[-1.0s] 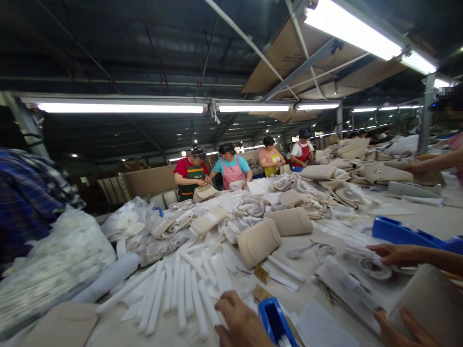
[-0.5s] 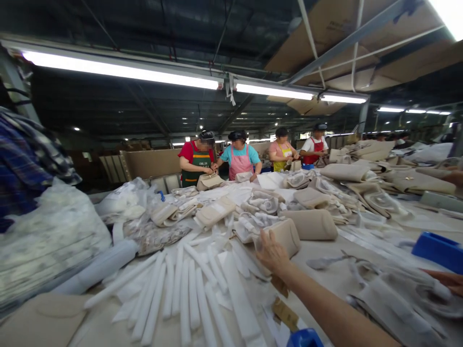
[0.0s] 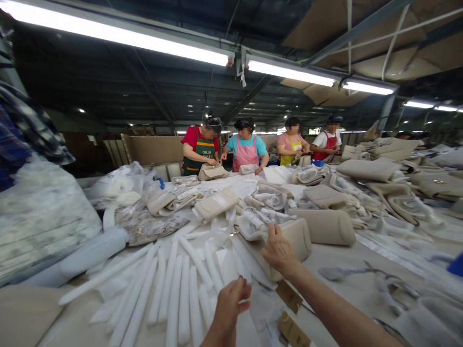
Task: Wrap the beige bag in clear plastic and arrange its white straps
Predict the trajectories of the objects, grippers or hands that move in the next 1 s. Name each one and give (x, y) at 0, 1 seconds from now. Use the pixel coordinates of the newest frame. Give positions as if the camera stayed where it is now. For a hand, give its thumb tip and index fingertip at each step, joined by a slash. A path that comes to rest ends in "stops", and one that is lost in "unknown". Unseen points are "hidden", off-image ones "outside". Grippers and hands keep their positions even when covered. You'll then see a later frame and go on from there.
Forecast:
right hand: (271, 246)/(269, 227) (283, 258)/(279, 227)

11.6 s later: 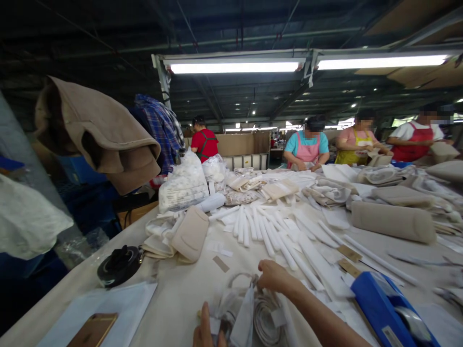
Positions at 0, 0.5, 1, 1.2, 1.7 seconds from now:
beige bag with white wrapped straps: (247, 326) (248, 336) outside outside outside
right hand: (254, 276)/(257, 273) (238, 281)/(238, 277) (257, 295)/(247, 274) outside/(277, 314) (284, 346)/(287, 321)

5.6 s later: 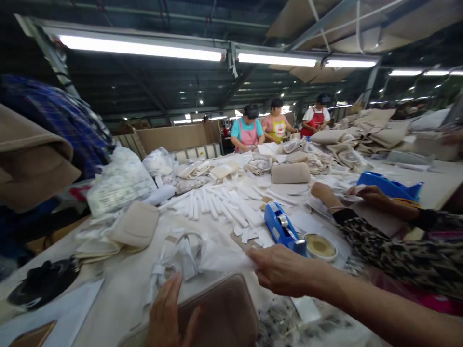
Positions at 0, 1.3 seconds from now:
beige bag with white wrapped straps: (210, 310) (201, 314)
clear plastic wrapping sheet: (223, 258) (230, 235)
left hand: (193, 303)/(181, 278) (161, 219)/(165, 219)
right hand: (264, 273)/(256, 269) (279, 258)/(260, 242)

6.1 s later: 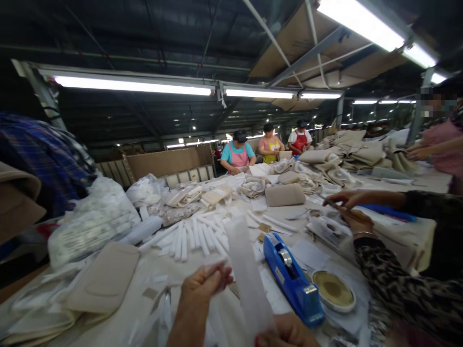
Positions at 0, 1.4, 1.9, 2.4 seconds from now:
clear plastic wrapping sheet: hidden (266, 278) (265, 280) (263, 288)
left hand: (223, 271)/(220, 265) (281, 294)/(279, 324) (292, 314)/(289, 283) (289, 328)/(285, 308)

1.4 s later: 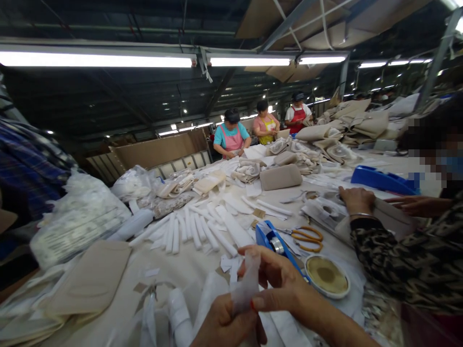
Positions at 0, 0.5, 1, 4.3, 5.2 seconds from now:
clear plastic wrapping sheet: (246, 284) (244, 290) (240, 300) outside outside
left hand: (262, 306)/(262, 335) (273, 333)/(274, 289) outside/(267, 321) (222, 345)/outside outside
right hand: (254, 311)/(243, 262) (238, 308)/(235, 304) (246, 320)/(248, 304) unknown

